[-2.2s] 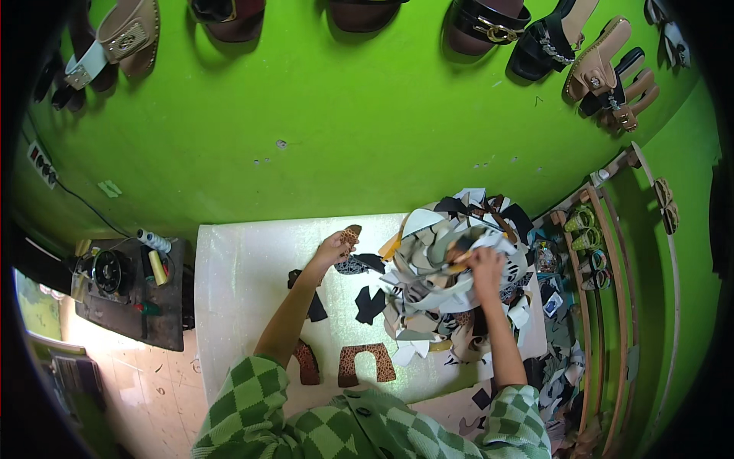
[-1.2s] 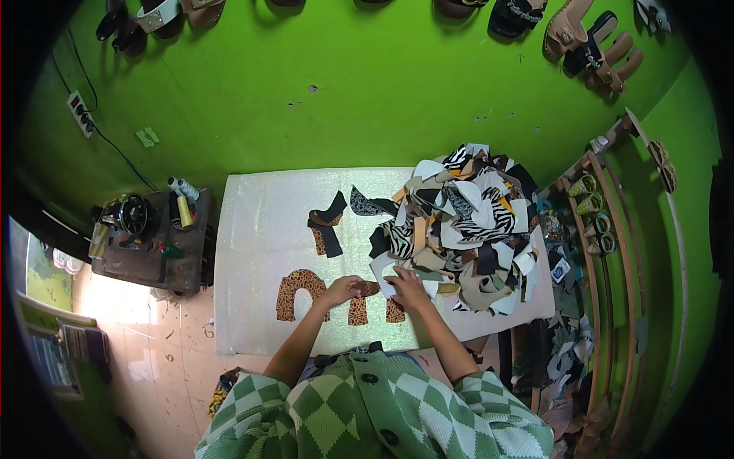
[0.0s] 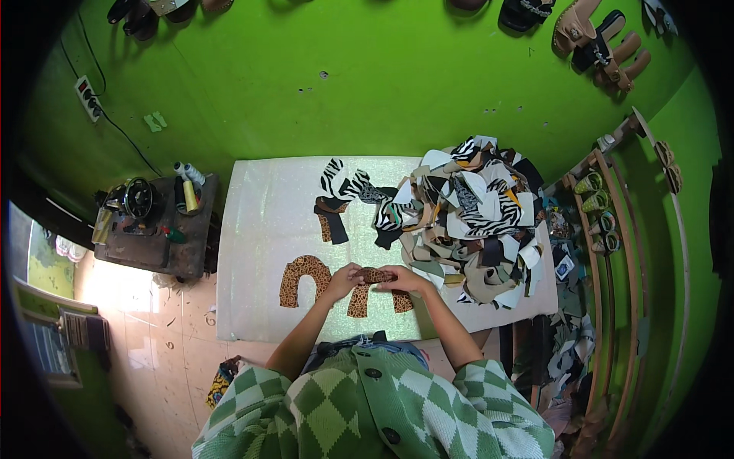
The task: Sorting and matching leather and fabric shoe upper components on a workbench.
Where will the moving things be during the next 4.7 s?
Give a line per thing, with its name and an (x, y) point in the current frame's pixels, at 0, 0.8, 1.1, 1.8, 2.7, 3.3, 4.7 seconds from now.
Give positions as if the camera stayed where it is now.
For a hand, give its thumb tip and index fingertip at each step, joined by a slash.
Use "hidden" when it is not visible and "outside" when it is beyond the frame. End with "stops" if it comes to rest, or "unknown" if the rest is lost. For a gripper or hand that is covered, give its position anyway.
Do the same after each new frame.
left hand: (362, 279)/(363, 271) (367, 282)/(364, 278) (367, 275)/(364, 274) (362, 278)/(358, 276) (365, 278)/(361, 276) (363, 278)/(361, 277) (369, 299)/(373, 279)
right hand: (378, 288)/(373, 277) (383, 286)/(384, 286) (388, 277)/(390, 275) (389, 278)/(391, 278) (393, 280)/(399, 278) (395, 279)/(399, 279) (406, 297)/(398, 284)

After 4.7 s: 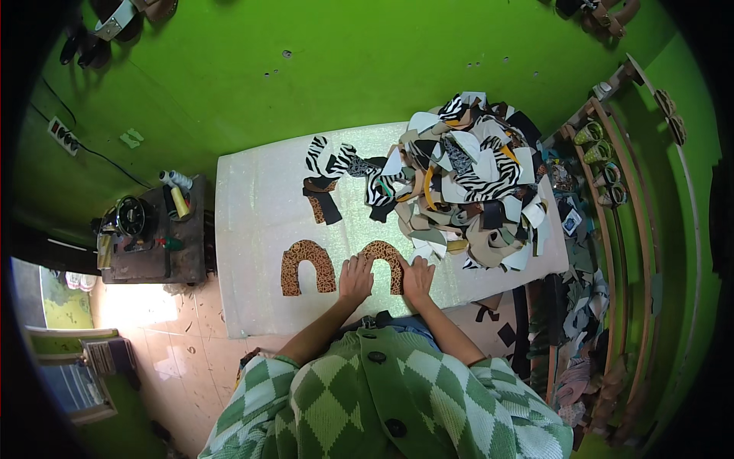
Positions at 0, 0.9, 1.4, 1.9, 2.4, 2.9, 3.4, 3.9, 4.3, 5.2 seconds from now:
leopard-print half-moon piece: (380, 247) (380, 247) (370, 247) (307, 247) stops
leopard-print U-shaped upper: (380, 256) (380, 256) (371, 257) (308, 258) stops
leopard-print U-shaped upper with dark backing: (321, 202) (321, 202) (321, 202) (321, 202) (321, 202) (325, 202) (319, 235) (339, 255) (361, 299) (390, 279)
left hand: (371, 275)/(373, 254) (366, 259)/(355, 249) (356, 258)/(350, 256) (295, 256)/(293, 254) (289, 260)/(279, 251) (292, 263)/(284, 258) (320, 233)/(313, 229) (333, 259)/(336, 253) (355, 283)/(360, 278) (357, 291)/(369, 273)
right hand: (409, 268)/(400, 255) (391, 254)/(400, 241) (386, 254)/(395, 261) (327, 256)/(334, 255) (329, 245)/(340, 239) (338, 216)/(345, 206) (343, 258)/(328, 252) (366, 261)/(355, 236) (375, 301)/(373, 289) (404, 301)/(399, 286)

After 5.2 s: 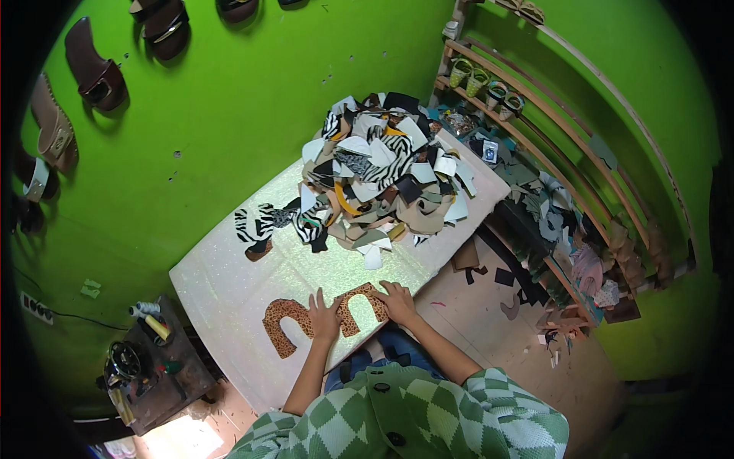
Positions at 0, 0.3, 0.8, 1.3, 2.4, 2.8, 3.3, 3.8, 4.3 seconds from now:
heap of mixed leather and fabric cutouts: (381, 172) (381, 172) (381, 172) (382, 164) (370, 168) (367, 183) (363, 188) (384, 156) (386, 152)
left hand: (341, 319)/(342, 298) (353, 290)/(353, 278) (394, 217)/(376, 195) (383, 179)/(377, 165) (349, 185)/(335, 171) (338, 162)/(332, 158) (335, 174)/(325, 167) (348, 185)/(346, 174) (337, 188)/(335, 182)
right hand: (385, 303)/(372, 294) (408, 276)/(402, 260) (437, 206)/(441, 183) (430, 191)/(436, 160) (424, 131)/(424, 114) (389, 112)/(390, 96) (379, 125)/(381, 117) (404, 177)/(396, 169) (415, 202)/(404, 196)

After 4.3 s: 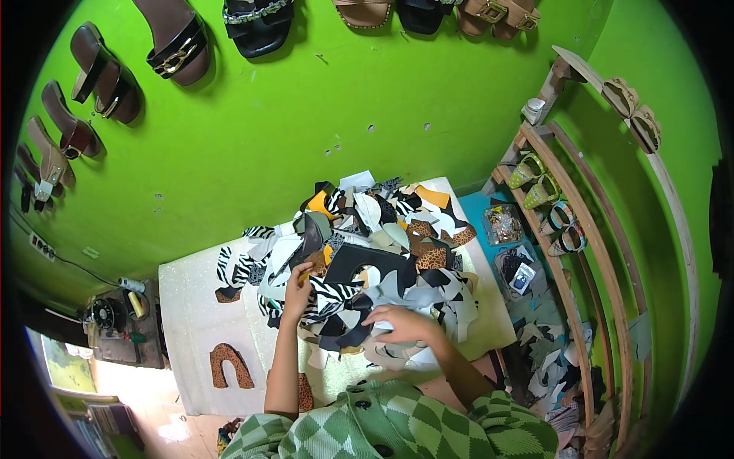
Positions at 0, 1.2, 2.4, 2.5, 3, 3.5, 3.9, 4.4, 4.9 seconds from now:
leopard-print upper with brown backing: (431, 258) (386, 292) (221, 272) (239, 271) (241, 285) stops
leopard-print upper with brown backing: (461, 236) (461, 236) (445, 233) (452, 237) (416, 208) (410, 191) (310, 267) (246, 273) (242, 275)
left hand: (311, 277)/(313, 269) (364, 294)/(367, 278) (212, 290)/(210, 273) (241, 304)/(241, 280) (331, 267)/(323, 248) (312, 264)/(309, 247) (323, 267)/(310, 247) (241, 270)/(240, 270) (316, 284)/(306, 271)
right hand: (377, 337)/(368, 325) (390, 286)/(389, 278) (446, 239)/(456, 225) (456, 239)/(455, 236) (414, 239)/(423, 231) (409, 182)/(415, 184) (315, 259)/(311, 241) (434, 212)/(434, 207) (454, 234)/(452, 240)

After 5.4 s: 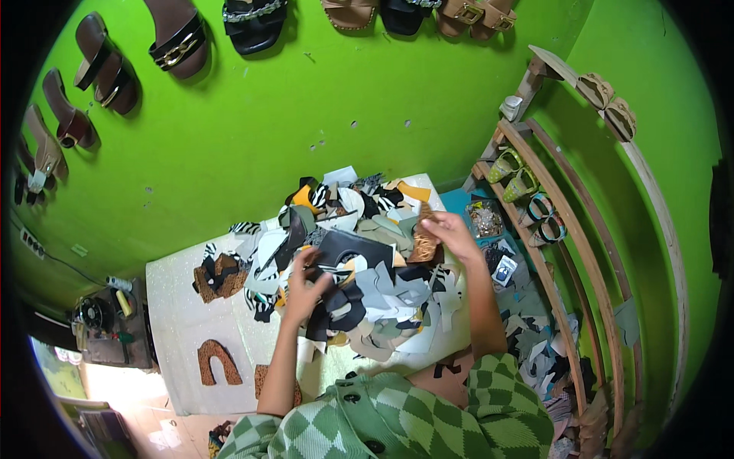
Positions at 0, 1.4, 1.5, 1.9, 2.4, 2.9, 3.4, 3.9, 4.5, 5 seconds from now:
leopard-print upper with dark backing: (424, 239) (215, 278) (217, 285) (215, 296) stops
leopard-print and dark brown cutout: hidden hidden hidden hidden hidden (347, 214) (343, 215) (328, 209) (299, 259) (293, 256)
left hand: (330, 277)/(315, 251) (221, 282)/(206, 278) (223, 284)/(208, 287) (301, 224)/(294, 215) (334, 217)/(325, 196) (326, 214)/(324, 205) (335, 211)/(331, 199) (327, 204)/(321, 195) (297, 254)/(294, 251) (289, 252)/(288, 250)
right hand: (423, 222)/(419, 225) (356, 202)/(355, 195) (355, 199)/(354, 194) (351, 223)/(346, 212) (352, 226)/(346, 211) (359, 202)/(356, 207) (355, 214)/(359, 213) (386, 218)/(393, 200) (398, 269)/(396, 260) (383, 218)/(382, 224)

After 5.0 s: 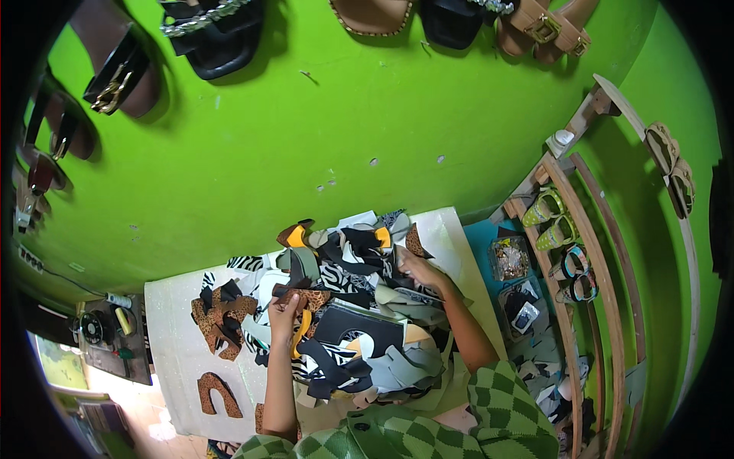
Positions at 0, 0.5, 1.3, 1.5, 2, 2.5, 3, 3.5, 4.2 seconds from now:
leopard-print and dark brown cutout: (300, 298) (294, 292) (287, 295) (285, 298) (269, 323) (241, 363) (249, 355) stops
leopard-print half-moon piece: (415, 242) (416, 241) (417, 239) (413, 246) (446, 242) (290, 383) (289, 412) (293, 388) (263, 392)
left hand: (296, 297)/(294, 293) (286, 291)/(287, 290) (281, 295)/(277, 290) (280, 297)/(276, 292) (264, 325)/(259, 317) (241, 371)/(230, 354) (270, 395)/(272, 381) (254, 399)/(252, 389) (266, 385)/(266, 383)
right hand: (404, 259)/(402, 263) (417, 240)/(428, 233) (429, 234)/(432, 238) (414, 244)/(417, 247) (445, 250)/(451, 237) (308, 373)/(306, 364) (300, 397)/(300, 391) (303, 378)/(309, 381) (286, 382)/(289, 386)

